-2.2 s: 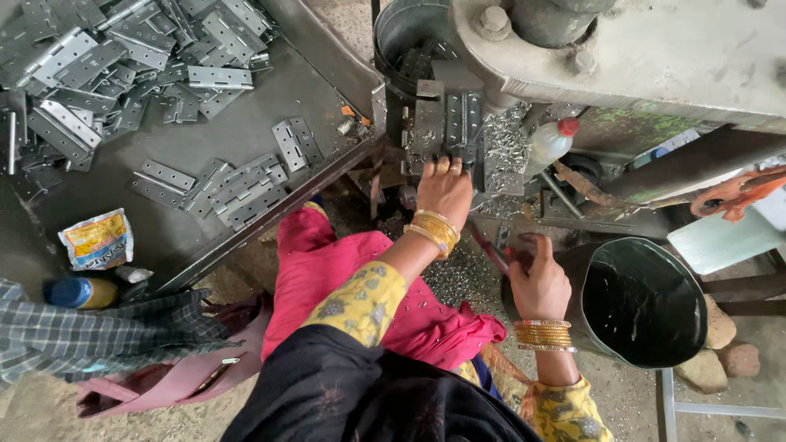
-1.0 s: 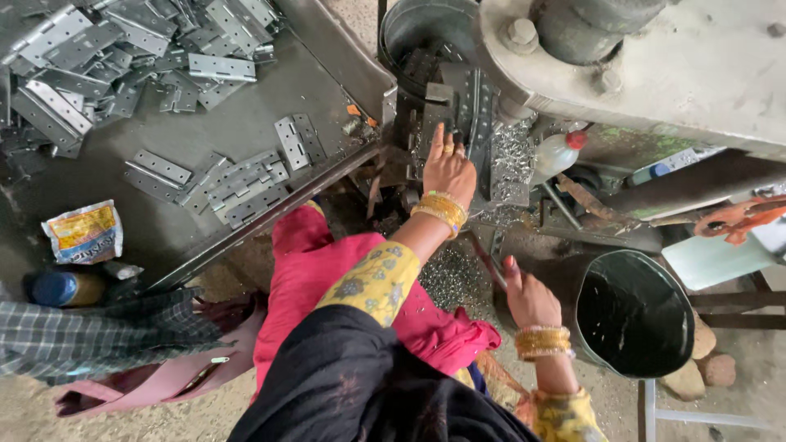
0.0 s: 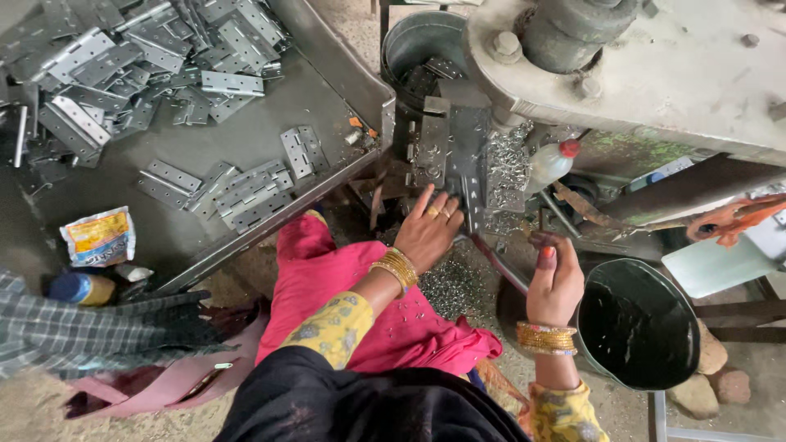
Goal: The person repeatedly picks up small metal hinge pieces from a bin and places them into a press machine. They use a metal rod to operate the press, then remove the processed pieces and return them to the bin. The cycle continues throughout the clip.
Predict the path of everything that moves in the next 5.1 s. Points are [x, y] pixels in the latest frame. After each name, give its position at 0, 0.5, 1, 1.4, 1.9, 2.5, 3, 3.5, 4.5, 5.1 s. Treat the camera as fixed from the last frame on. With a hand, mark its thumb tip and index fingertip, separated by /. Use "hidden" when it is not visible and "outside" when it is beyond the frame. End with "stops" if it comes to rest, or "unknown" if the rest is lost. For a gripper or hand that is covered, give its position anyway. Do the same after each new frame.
metal lever rod: [501, 265] [495, 259] [493, 255] [476, 267] [480, 274] [489, 271] [479, 290] [502, 270] [491, 282] [494, 281]
steel hinge: [464, 200] [454, 173] [460, 163] [457, 157] [464, 159] [459, 141] [460, 134] stops
steel hinge: [303, 151] [303, 151] [303, 151] [303, 151] [303, 151] [303, 151] [303, 151] [277, 136] [279, 160] [458, 179]
left hand: [455, 217]/[456, 203] [455, 199]/[454, 189] [459, 193]/[453, 179] [457, 188]/[449, 175] [459, 187]/[453, 172] [453, 175]/[449, 165] [473, 164]/[463, 154] [310, 148]/[297, 128] [282, 169]/[272, 158] [467, 215]/[464, 195]
right hand: [546, 246]/[542, 239] [532, 238]/[532, 244] [514, 240]/[524, 242] [488, 272]/[491, 291] [493, 276]/[491, 302] [499, 283]/[501, 306] [498, 282]/[500, 309] [543, 261]/[547, 241] [519, 266]/[522, 261] [514, 266]/[519, 266]

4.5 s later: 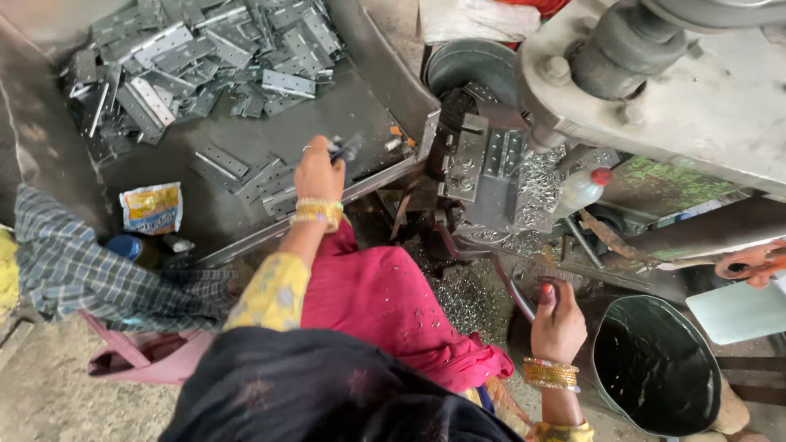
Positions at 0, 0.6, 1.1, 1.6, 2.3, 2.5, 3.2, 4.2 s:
metal lever rod: [516, 295] [517, 296] [496, 285] [505, 314] [502, 297] [510, 292] [507, 297] [510, 285]
steel hinge: [504, 153] [504, 153] [504, 153] [504, 153] [520, 123] [514, 120] hidden hidden
steel hinge: [341, 150] [502, 188] [497, 168] [493, 184] [507, 159] [505, 150] [506, 146] [495, 186]
left hand: [336, 161]/[329, 150] [501, 227]/[499, 209] [489, 205]/[486, 192] [490, 211]/[485, 204] [500, 192]/[498, 182] [494, 188]/[491, 180] [495, 184]/[494, 171] [493, 216]/[486, 212]
right hand: [546, 282]/[548, 279] [539, 284]/[543, 286] [511, 293]/[511, 316] [516, 303]/[517, 328] [519, 303]/[518, 325] [520, 308]/[519, 327] [526, 299]/[523, 305] [528, 283]/[533, 297]

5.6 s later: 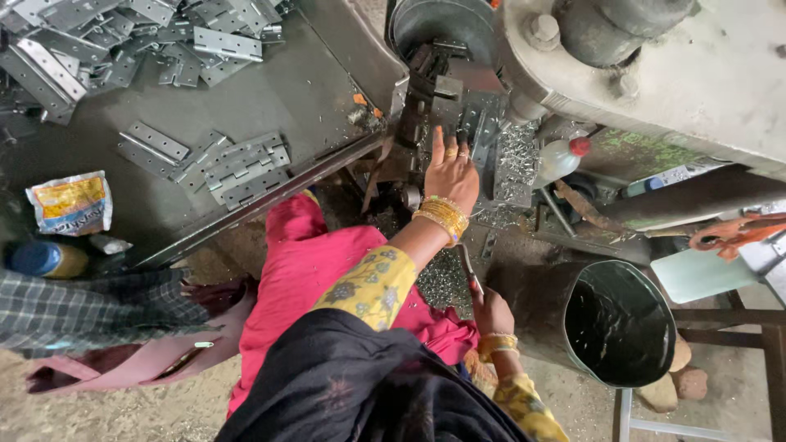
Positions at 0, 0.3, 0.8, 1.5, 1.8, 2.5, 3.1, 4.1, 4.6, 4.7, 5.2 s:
metal lever rod: [470, 273] [488, 269] [516, 286] [519, 258] [520, 265] [511, 265] [487, 279] [479, 281] [485, 271] [482, 273] [493, 277]
steel hinge: [478, 135] [487, 117] [492, 124] [492, 124] [492, 124] [492, 124] [492, 124] hidden hidden hidden hidden
steel hinge: [152, 149] [152, 149] [152, 149] [173, 132] [207, 132] [479, 158] [490, 163] [490, 159] [497, 147] [490, 143] [490, 153]
left hand: [469, 171]/[465, 165] [476, 169]/[469, 163] [369, 161]/[367, 142] [218, 148]/[184, 132] [211, 142]/[195, 133] [456, 167]/[458, 146] [480, 198]/[474, 188] [477, 195]/[469, 188] [479, 179]/[475, 169] [475, 185]/[468, 179] [472, 185]/[467, 182]
right hand: [486, 276]/[482, 304] [502, 277]/[498, 303] [556, 276]/[549, 272] [572, 252]/[559, 252] [562, 257]/[554, 257] [543, 251]/[546, 253] [512, 275]/[514, 277] [493, 284]/[489, 306] [496, 279]/[496, 303] [501, 278]/[500, 302] [507, 276]/[504, 302]

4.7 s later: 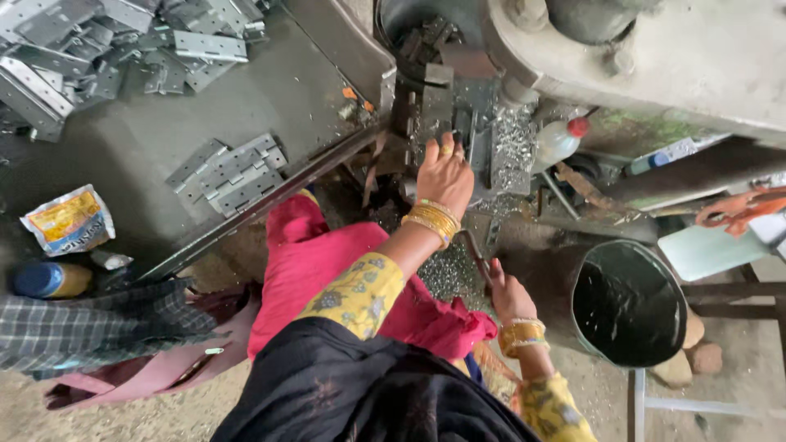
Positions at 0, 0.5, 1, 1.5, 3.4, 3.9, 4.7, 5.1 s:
metal lever rod: [480, 263] [491, 266] [486, 266] [476, 279] [533, 223] stops
steel hinge: [468, 133] [470, 142] [470, 126] [471, 121] [462, 182] [466, 183] [470, 181] [468, 175]
left hand: [463, 176]/[456, 170] [460, 176]/[455, 173] [462, 166]/[456, 161] [462, 162]/[460, 154] [451, 187]/[449, 163] [446, 187]/[447, 170] [434, 182]/[440, 161] [424, 177]/[432, 154]
right hand: [499, 267]/[501, 291] [505, 264]/[505, 290] [500, 271]/[505, 293] [494, 279]/[494, 303] [507, 306]/[521, 294] [473, 364]/[471, 354] [524, 318]/[533, 317] [562, 369]/[561, 348]

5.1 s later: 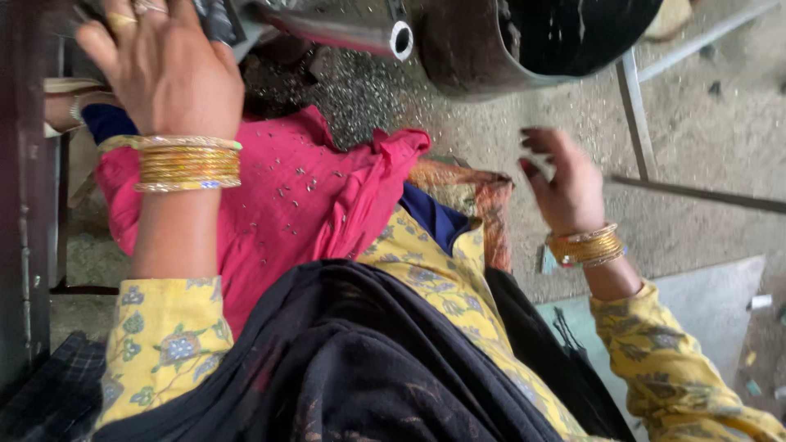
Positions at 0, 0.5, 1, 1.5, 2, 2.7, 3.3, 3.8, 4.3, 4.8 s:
metal lever rod: [341, 31] [341, 31] [341, 31] [341, 31] [341, 31] [372, 112] [380, 114] [379, 125] [380, 122] [390, 121]
steel hinge: [224, 21] [213, 13] [218, 37] [226, 30] outside outside outside outside outside outside
left hand: [194, 63]/[167, 19] [187, 53]/outside [196, 51]/[169, 12] [208, 41]/[184, 6] [231, 49]/[221, 17] [234, 16]/outside [238, 23]/[227, 9] outside [219, 8]/outside [193, 7]/outside
right hand: [520, 175]/[511, 152] [518, 200]/[511, 194] [465, 164]/[465, 137] [392, 195]/[383, 180] [437, 180]/[419, 159] [400, 125]/[418, 109] [391, 137]/[410, 128] [388, 138]/[408, 131] [387, 147]/[409, 136] [409, 144]/[414, 123]

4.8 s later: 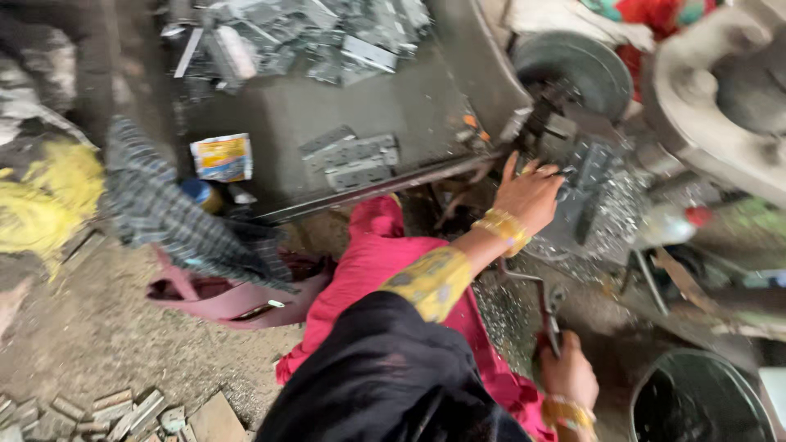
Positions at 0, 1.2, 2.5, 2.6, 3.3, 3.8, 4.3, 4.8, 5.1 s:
metal lever rod: [549, 319] [578, 287] [552, 306] [544, 313] [550, 312] [586, 294] [582, 285] [553, 302] [552, 308]
steel hinge: [585, 167] [585, 167] [600, 129] [605, 118] hidden hidden hidden hidden hidden
steel hinge: [361, 167] [572, 197] [582, 167] [591, 164] [595, 152] [586, 199] [571, 210] [572, 180] [574, 196]
left hand: [548, 194]/[557, 177] [564, 241]/[577, 221] [566, 198]/[559, 193] [570, 197]/[568, 183] [572, 184]/[570, 177] [587, 228]/[597, 213] [549, 234]/[545, 225] [558, 221]/[560, 206] [558, 221]/[556, 210]
right hand: [546, 343]/[559, 337] [582, 312]/[602, 310] [544, 329]/[549, 337] [538, 320]/[549, 328] [536, 323]/[545, 329] [598, 298]/[609, 290] [582, 303]/[604, 294] [547, 318]/[560, 329] [544, 317]/[557, 326]

